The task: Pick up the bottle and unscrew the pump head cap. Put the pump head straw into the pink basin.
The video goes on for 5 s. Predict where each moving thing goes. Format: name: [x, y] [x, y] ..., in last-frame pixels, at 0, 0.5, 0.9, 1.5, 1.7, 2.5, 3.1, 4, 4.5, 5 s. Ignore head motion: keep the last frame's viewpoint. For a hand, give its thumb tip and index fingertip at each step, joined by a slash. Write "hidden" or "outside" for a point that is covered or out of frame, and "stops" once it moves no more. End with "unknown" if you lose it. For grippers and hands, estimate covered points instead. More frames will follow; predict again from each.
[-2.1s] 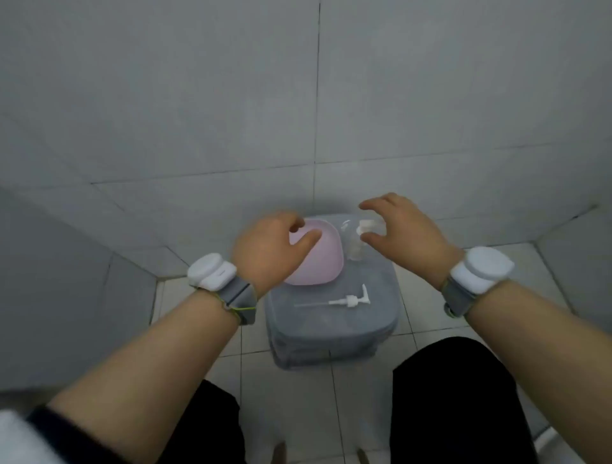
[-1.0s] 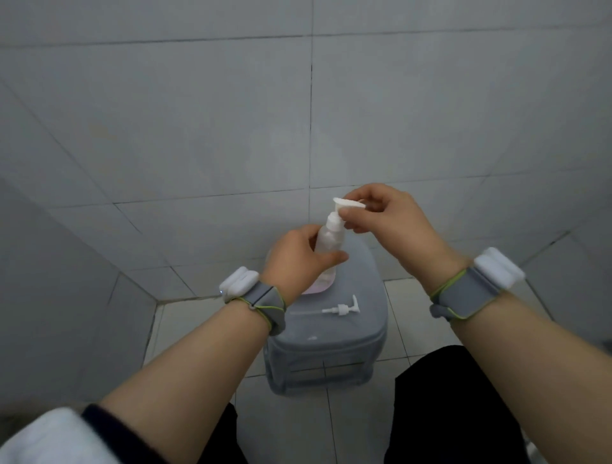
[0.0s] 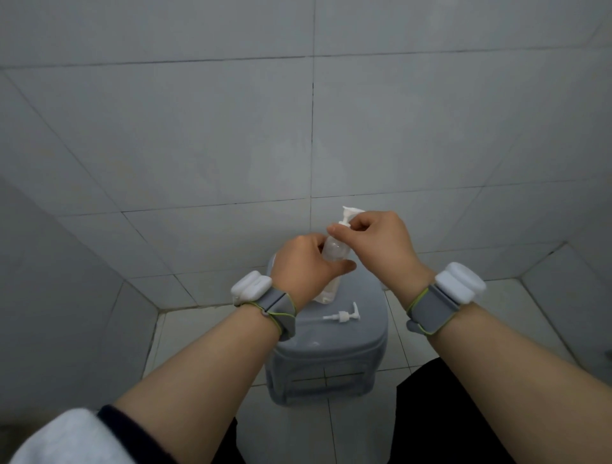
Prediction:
small clear plastic bottle: [332, 260] [323, 260] [325, 260] [328, 261] [327, 261] [321, 261] [319, 263] [291, 255] [279, 256] [277, 252]
white pump head with straw: [343, 225] [335, 230] [341, 236] [346, 245] [348, 243] [339, 237] [338, 246] [350, 203] [331, 237] [309, 266]
left hand: [356, 262]/[336, 256] [345, 266]/[333, 252] [346, 271]/[330, 247] [342, 272]/[331, 243] [343, 272]/[330, 247] [336, 270]/[318, 251] [332, 274]/[317, 252] [306, 263]/[295, 245] [293, 263]/[281, 248] [290, 260]/[280, 243]
right hand: [330, 224]/[354, 244] [332, 230]/[339, 231] [338, 243]/[344, 238] [337, 240]/[359, 254] [346, 255]/[343, 239] [320, 237]/[328, 228] [335, 253]/[338, 246] [358, 192]/[358, 195] [338, 235]/[343, 234] [316, 269]/[321, 262]

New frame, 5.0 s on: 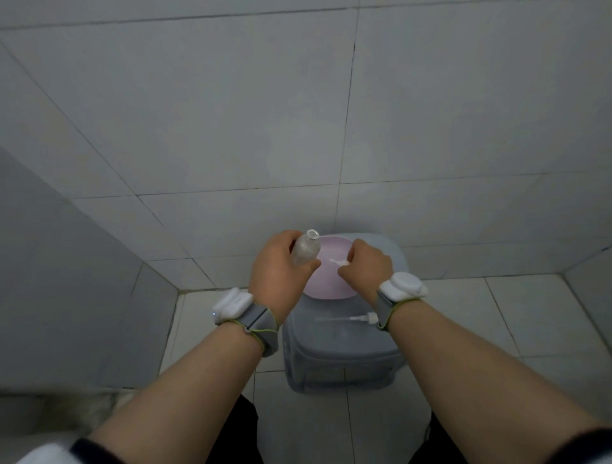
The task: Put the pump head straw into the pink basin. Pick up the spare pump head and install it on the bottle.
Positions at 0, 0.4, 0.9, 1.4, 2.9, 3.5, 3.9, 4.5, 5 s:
small clear plastic bottle: [305, 250] [303, 250] [302, 256] [305, 264] [300, 262] [317, 265] [324, 267] [333, 272] [338, 272]
white pump head with straw: [339, 264] [337, 269] [340, 277] [346, 294] stops
white pump head with straw: [368, 318] [368, 318] [368, 318] [368, 317] [381, 211] [350, 236] [343, 247] [349, 244] [346, 241]
left hand: [320, 259]/[308, 239] [317, 260]/[307, 239] [317, 267]/[306, 246] [320, 275]/[310, 254] [316, 273]/[307, 254] [330, 279]/[324, 254] [340, 280]/[335, 252] [350, 281]/[342, 249] [356, 279]/[348, 257]
right hand: [345, 265]/[350, 258] [346, 271]/[348, 263] [355, 269]/[355, 263] [371, 316]/[367, 298] [387, 205]/[388, 208] [356, 240]/[345, 230] [347, 248]/[337, 240] [339, 248]/[342, 241] [364, 262]/[345, 240]

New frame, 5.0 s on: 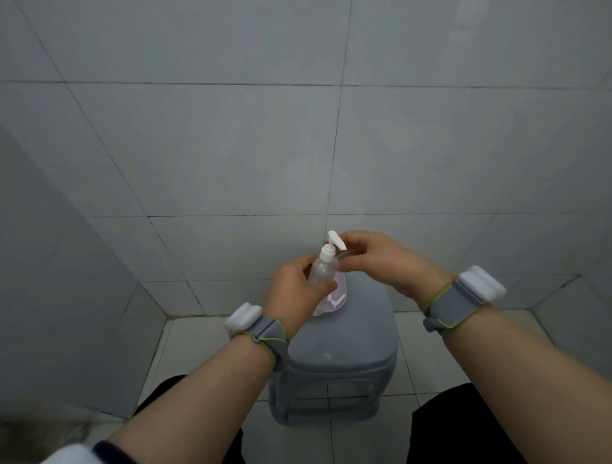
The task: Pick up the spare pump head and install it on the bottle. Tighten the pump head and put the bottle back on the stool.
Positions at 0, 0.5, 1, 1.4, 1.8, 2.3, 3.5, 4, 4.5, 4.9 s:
small clear plastic bottle: [321, 276] [328, 279] [332, 277] [333, 272] [334, 273] [334, 273] [333, 272] [332, 273] [334, 273] [337, 285]
white pump head with straw: [328, 252] [333, 246] [337, 242] [339, 237] [342, 240] [344, 239] [342, 241] [342, 241] [344, 240] [341, 247]
left hand: [336, 283]/[330, 264] [343, 279]/[334, 259] [348, 277]/[338, 254] [349, 270]/[341, 249] [351, 273]/[346, 254] [355, 271]/[348, 250] [350, 274]/[345, 251] [349, 273]/[346, 254] [350, 276]/[343, 254] [346, 282]/[347, 265]
right hand: [342, 268]/[327, 251] [331, 256]/[334, 245] [327, 249]/[327, 244] [326, 242]/[328, 238] [323, 240]/[335, 241] [328, 243]/[342, 238] [331, 244]/[346, 244] [335, 249]/[338, 240] [337, 245]/[342, 241] [338, 251]/[330, 244]

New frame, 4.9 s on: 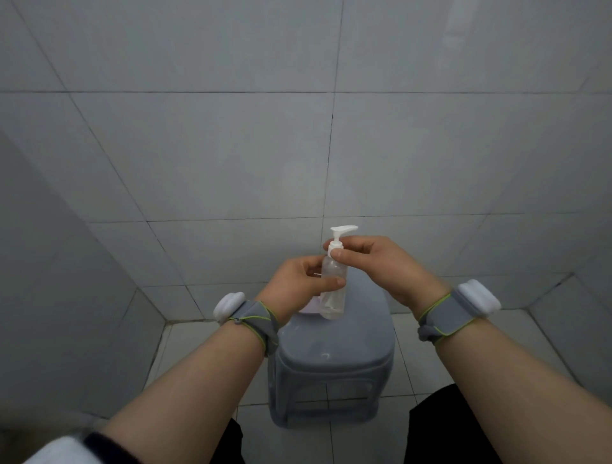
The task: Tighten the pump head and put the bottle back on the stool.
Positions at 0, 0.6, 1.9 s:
small clear plastic bottle: [333, 284] [333, 280] [364, 276]
white pump head with straw: [336, 247] [336, 243] [370, 260]
left hand: [342, 280]/[342, 265] [348, 273]/[343, 261] [355, 291]/[357, 267]
right hand: [333, 251]/[325, 244] [331, 244]/[330, 241] [365, 263]/[367, 257]

